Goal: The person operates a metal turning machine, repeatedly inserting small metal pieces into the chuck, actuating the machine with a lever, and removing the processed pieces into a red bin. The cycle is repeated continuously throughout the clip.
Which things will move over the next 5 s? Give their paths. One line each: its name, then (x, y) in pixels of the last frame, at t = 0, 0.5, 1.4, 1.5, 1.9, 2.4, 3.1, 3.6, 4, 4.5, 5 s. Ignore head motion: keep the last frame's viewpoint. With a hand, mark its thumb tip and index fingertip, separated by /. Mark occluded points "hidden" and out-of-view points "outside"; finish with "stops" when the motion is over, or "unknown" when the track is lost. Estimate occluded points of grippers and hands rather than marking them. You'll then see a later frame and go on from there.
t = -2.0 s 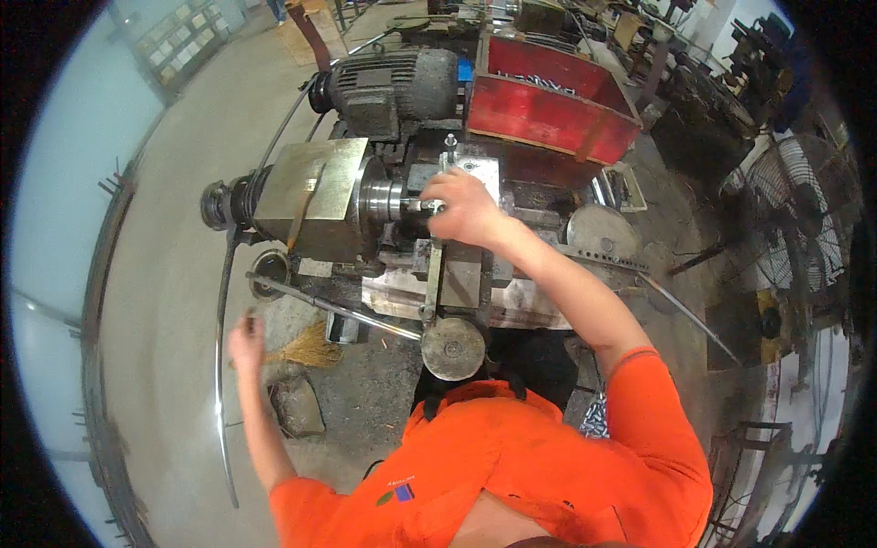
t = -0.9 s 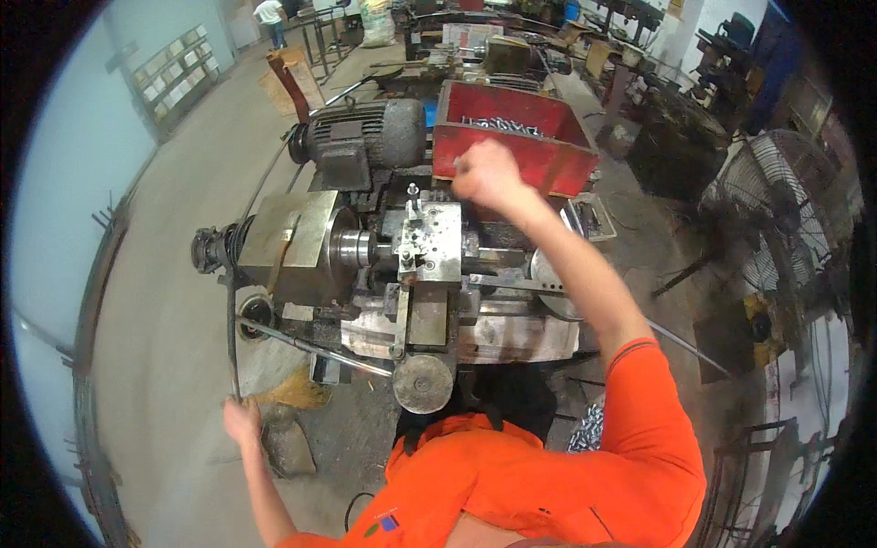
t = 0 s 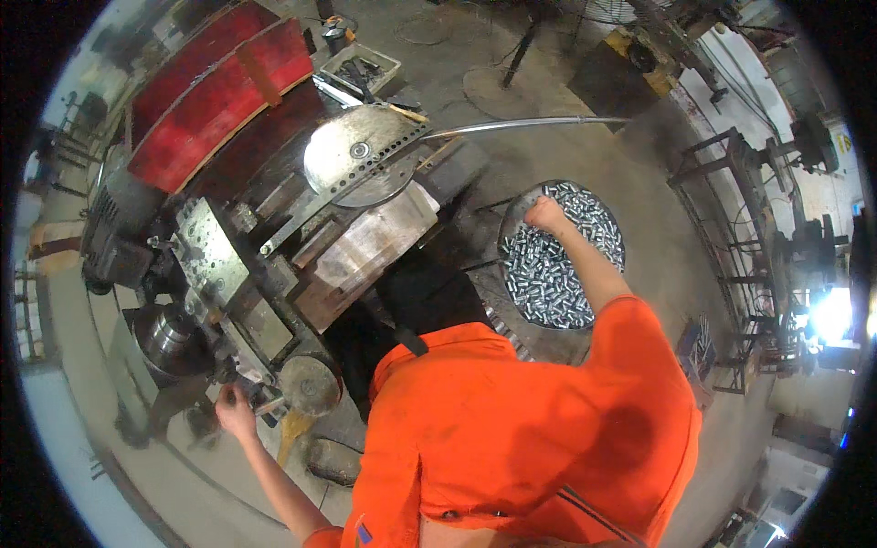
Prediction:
long curved metal lever: (219, 486) (219, 486) (219, 486) (219, 486) (219, 486) (263, 497) (245, 510) stops
steel feed lever on large disc: (528, 122) (528, 122) (528, 122) (528, 122) (528, 122) (528, 122) (528, 122) (526, 125) (528, 140) (471, 228) (496, 197)
steel lever on small disc: (260, 410) (260, 410) (260, 410) (260, 410) (260, 410) (260, 410) (260, 410) (260, 410) (260, 410) (243, 422) (243, 428)
steel tool carriage block: (212, 253) (212, 253) (212, 253) (212, 253) (212, 253) (212, 253) (212, 253) (212, 253) (217, 254) (198, 272) (197, 279)
small shiny metal piece: hidden hidden (259, 372) (247, 374) (178, 327) (183, 317) stops
left hand: (236, 385)/(232, 384) (238, 390)/(238, 389) (266, 353)/(286, 361) (256, 355)/(279, 365) (194, 446)/(191, 436) (282, 501)/(273, 507) (231, 474)/(224, 475) (270, 418)/(263, 415) (214, 436)/(224, 432) (218, 422)/(218, 421) (221, 424)/(224, 424)
right hand: (529, 213)/(532, 212) (521, 206)/(527, 201) (307, 374)/(278, 374) (298, 375)/(271, 376) (214, 322)/(208, 312) (206, 310)/(201, 305) (219, 314)/(200, 307) (463, 148)/(448, 121) (541, 159)/(546, 144) (509, 274)/(508, 267) (533, 218)/(536, 196)

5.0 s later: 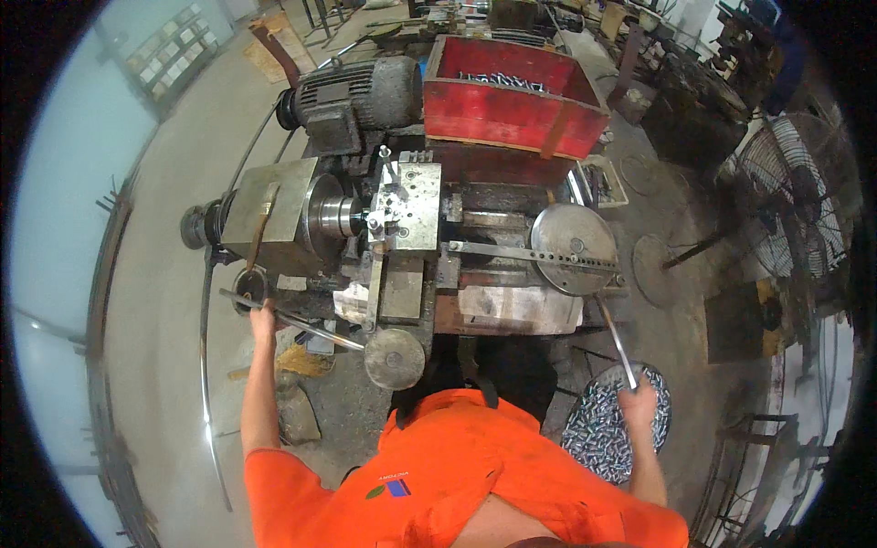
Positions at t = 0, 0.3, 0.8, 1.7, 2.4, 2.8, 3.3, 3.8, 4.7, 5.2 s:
long curved metal lever: (204, 363) (204, 363) (204, 363) (208, 336) (228, 328) (221, 329) (220, 340) stops
steel feed lever on large disc: (622, 356) (680, 322) stops
small shiny metal piece: (358, 216) (358, 216) (358, 216) (361, 211) (352, 210) (453, 68) hidden hidden hidden hidden
left hand: (271, 296)/(272, 298) (272, 291)/(281, 297) (327, 327)/(317, 335) (215, 329)/(207, 320) (236, 353)/(227, 359) (238, 349)/(225, 348) (328, 299)/(324, 291) (328, 297)/(322, 299) (412, 290)/(435, 312) (406, 296)/(397, 307)
right hand: (626, 391)/(639, 378) (670, 327)/(692, 306) (569, 379)/(575, 361) (376, 225)/(377, 212) (365, 227)/(367, 218) (445, 126)/(438, 93) (490, 372)/(488, 350) (616, 387)/(622, 385) (441, 337)/(423, 317) (419, 336)/(401, 317)

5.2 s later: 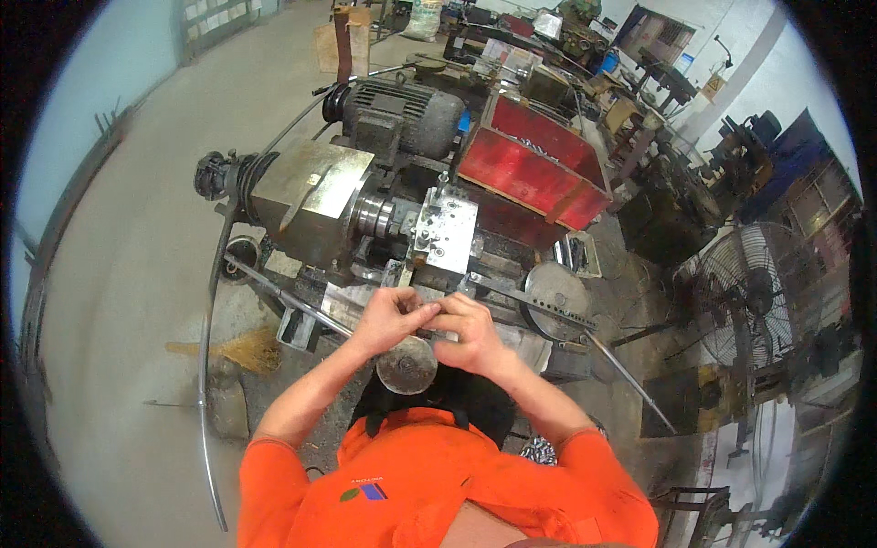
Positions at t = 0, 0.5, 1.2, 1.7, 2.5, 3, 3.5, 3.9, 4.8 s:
long curved metal lever: (204, 349) (204, 349) (204, 349) (194, 327) (188, 305) stops
steel feed lever on large disc: (629, 378) (629, 378) (629, 378) (629, 378) (629, 378) (623, 383) (557, 406) (555, 399) (635, 374)
steel lever on small disc: (288, 297) (288, 297) (288, 297) (288, 297) (288, 297) (288, 297) (290, 305) (293, 301) (307, 302)
small shiny metal piece: (429, 307) (388, 278) (392, 223) (398, 227) (384, 225) stops
left hand: (433, 307)/(418, 316) (390, 281)/(382, 296) (193, 340)/(186, 327) (190, 361)/(184, 358) (278, 335)/(272, 329) (245, 295)/(244, 299) (258, 278)/(256, 277) (257, 274)/(255, 274) (291, 329)/(274, 327)
right hand: (440, 345)/(428, 324) (406, 314)/(391, 299) (401, 242)/(400, 235) (403, 244)/(401, 239) (500, 310)/(498, 289) (618, 393)/(626, 389) (545, 450)/(543, 449) (542, 449)/(543, 444) (551, 407)/(563, 390)

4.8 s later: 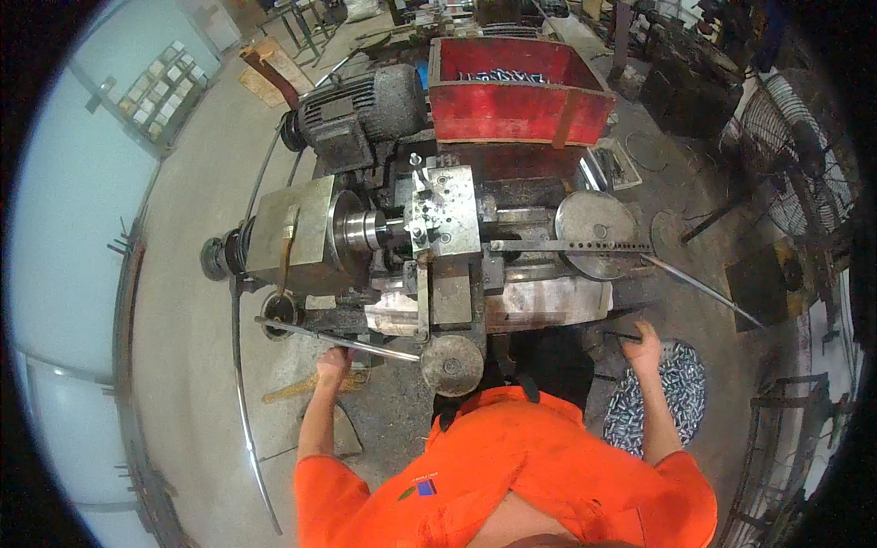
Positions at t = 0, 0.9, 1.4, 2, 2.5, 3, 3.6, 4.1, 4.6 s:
long curved metal lever: (238, 384) (238, 384) (261, 374) (266, 382) stops
small shiny metal piece: hidden hidden hidden hidden hidden hidden (628, 317) (473, 307) (399, 224)
left hand: (354, 351)/(339, 354) (300, 353)/(298, 345) (271, 391)/(264, 405) (321, 341)/(308, 325) (383, 316)/(381, 313) (382, 323)/(373, 317) (426, 304)/(417, 292) (464, 306)/(458, 321) (320, 311)/(311, 291)
right hand: (630, 344)/(638, 322) (451, 249)/(440, 225) (394, 249)/(395, 239) (479, 171)/(460, 130) (625, 370)/(629, 357) (659, 344)/(666, 343) (623, 346)/(624, 328) (491, 347)/(465, 327) (426, 256)/(422, 243)

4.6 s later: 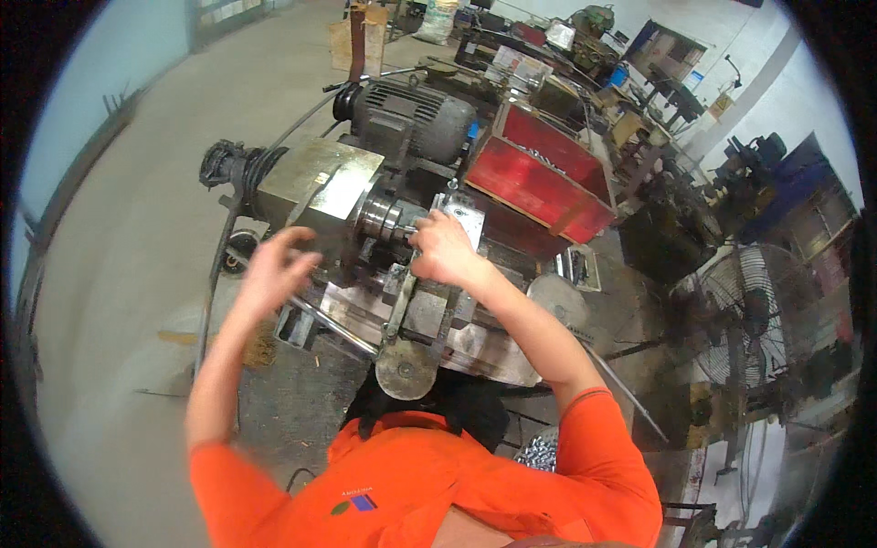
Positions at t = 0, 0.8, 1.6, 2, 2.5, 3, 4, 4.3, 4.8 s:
long curved metal lever: (204, 329) (163, 310) (176, 303) stops
steel feed lever on large disc: (626, 390) (626, 390) (626, 390) (629, 394) (564, 414) (547, 407) (627, 392) stops
steel tool carriage block: (460, 219) (460, 219) (460, 219) (460, 219) (444, 235) (446, 234) (452, 239) stops
left hand: (314, 264)/(311, 242) (157, 348)/(153, 341) (282, 335)/(278, 322) (265, 319)/(261, 308) (252, 263)/(254, 274) (256, 264)/(257, 274) (291, 329)/(274, 323) (292, 338)/(278, 330) (231, 305)/(227, 294)
right hand: (423, 266)/(423, 254) (408, 242)/(413, 242) (492, 332)/(490, 311) (604, 388)/(616, 372) (558, 449)/(563, 447) (527, 454)/(526, 449) (542, 421)/(555, 404) (541, 403)/(546, 390) (471, 240)/(464, 221)

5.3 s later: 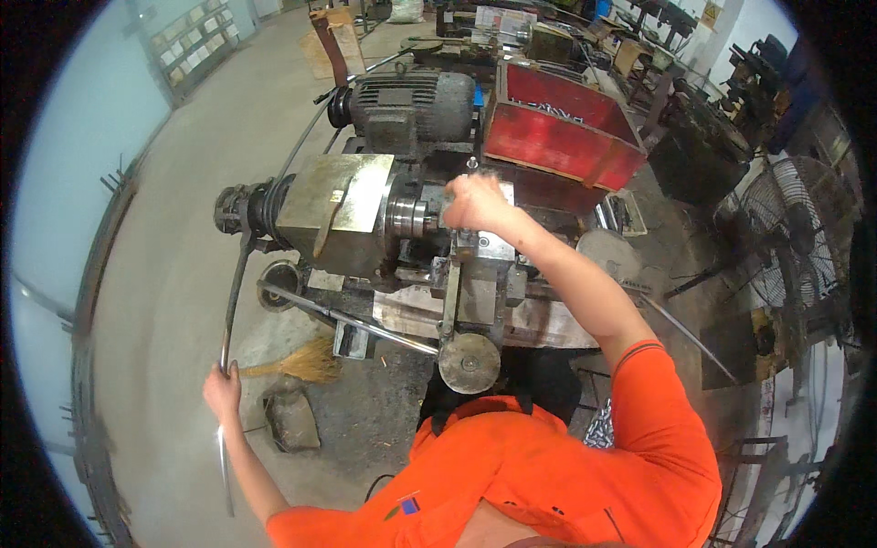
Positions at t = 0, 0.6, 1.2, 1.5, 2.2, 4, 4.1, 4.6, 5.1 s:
long curved metal lever: (225, 356) (232, 348) (258, 342) (270, 321) (270, 321) (270, 321) (270, 321) (263, 369) (209, 342)
small shiny metal piece: (430, 219) (422, 217) (484, 166) hidden hidden hidden hidden hidden hidden
small shiny metal piece: hidden hidden hidden hidden (650, 399) (500, 233) (453, 215) (426, 215) (426, 219)
left hand: (233, 365)/(223, 373) (232, 364)/(224, 370) (275, 376)/(259, 380) (323, 322)/(310, 311) (390, 306)/(385, 308) (319, 304)/(314, 299) (275, 328)/(269, 323) (279, 385)/(261, 383) (201, 374)/(199, 374)
right hand: (450, 209)/(446, 195) (434, 224)/(433, 212) (488, 181)/(492, 169) (542, 173)/(540, 141) (642, 408)/(645, 408) (521, 274)/(500, 248) (479, 250)/(463, 228) (434, 231)/(435, 225) (430, 231)/(437, 227)

